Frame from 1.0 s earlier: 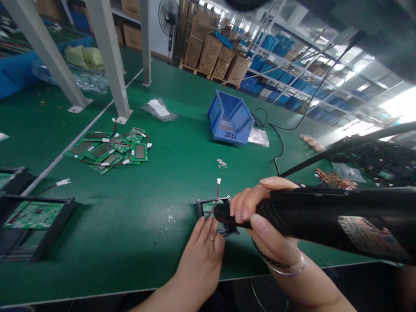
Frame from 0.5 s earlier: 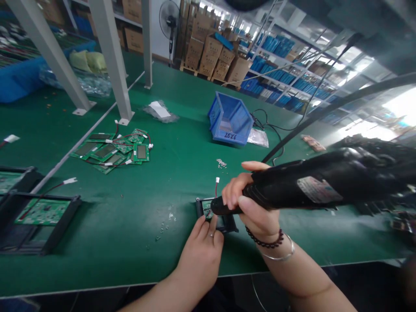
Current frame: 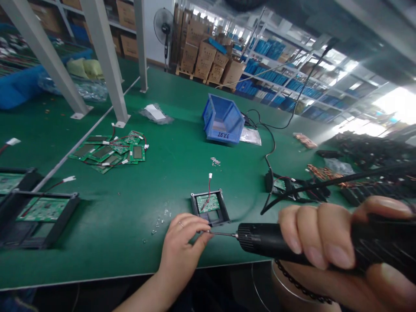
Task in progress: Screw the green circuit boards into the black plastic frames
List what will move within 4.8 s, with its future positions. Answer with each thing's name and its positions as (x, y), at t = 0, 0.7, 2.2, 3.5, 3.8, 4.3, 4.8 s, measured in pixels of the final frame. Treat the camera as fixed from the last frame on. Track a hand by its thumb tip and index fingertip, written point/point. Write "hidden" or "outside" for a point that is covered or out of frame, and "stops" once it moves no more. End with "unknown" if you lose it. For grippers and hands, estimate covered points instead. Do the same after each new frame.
black electric screwdriver: (332, 243) (308, 221) (371, 261) (330, 206) (328, 197) (272, 143) (343, 164)
black plastic frame with green circuit board: (36, 219) (36, 219) (106, 224) (221, 215) stops
left hand: (212, 229)/(211, 231) (209, 227)/(211, 230) (140, 232)/(131, 218) (217, 234)/(221, 230) (217, 234)/(219, 231) (218, 234)/(216, 235) (208, 220)/(211, 220)
right hand: (395, 274)/(383, 209) (341, 236)/(335, 187) outside (264, 199)/(284, 188) (263, 203)/(278, 172) (251, 138)/(261, 131) (298, 164)/(315, 144)

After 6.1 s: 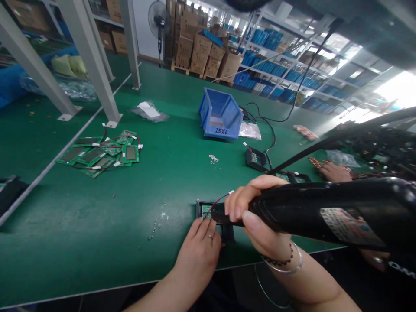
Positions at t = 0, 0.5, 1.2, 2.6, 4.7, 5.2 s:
black electric screwdriver: (306, 211) (300, 188) (259, 140) (380, 236) (376, 198) (317, 167)
black plastic frame with green circuit board: (214, 222) (214, 221) (215, 221) (213, 220) (258, 179) (258, 179)
left hand: (220, 237)/(221, 232) (218, 236)/(218, 232) (224, 239)/(223, 236) (221, 240)/(217, 225) (201, 282)/(211, 263) outside
right hand: (236, 215)/(254, 187) (232, 207)/(241, 169) (237, 138)/(249, 128) (355, 243)/(347, 193) (345, 182)/(361, 174) unknown

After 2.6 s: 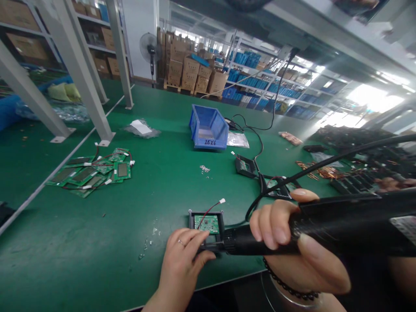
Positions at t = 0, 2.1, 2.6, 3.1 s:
black electric screwdriver: (322, 227) (344, 196) (292, 172) (253, 153)
black plastic frame with green circuit board: (207, 231) (247, 187) stops
left hand: (211, 250)/(208, 236) (194, 300)/(205, 279) outside unknown
right hand: (307, 236)/(298, 194) (316, 184)/(329, 175) unknown

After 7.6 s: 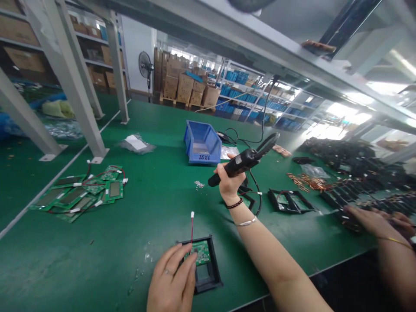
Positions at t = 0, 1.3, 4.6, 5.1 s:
black electric screwdriver: (233, 167) (334, 287) (245, 233) (233, 164)
left hand: (187, 265)/(197, 256) (207, 288)/(203, 271) unknown
right hand: (219, 164)/(226, 158) (283, 290)/(284, 240) (220, 252)/(219, 209) (216, 163)/(224, 155)

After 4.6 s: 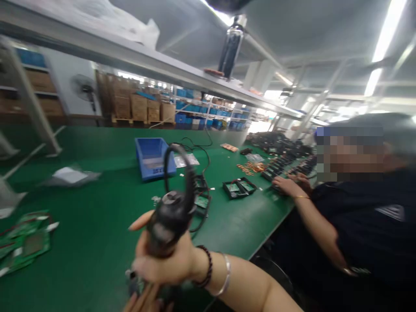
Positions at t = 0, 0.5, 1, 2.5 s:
black electric screwdriver: (162, 232) (173, 173) (185, 182) (206, 221)
right hand: (131, 261)/(136, 219) (158, 176)/(165, 166) (160, 187)/(168, 172) (178, 234)/(183, 210)

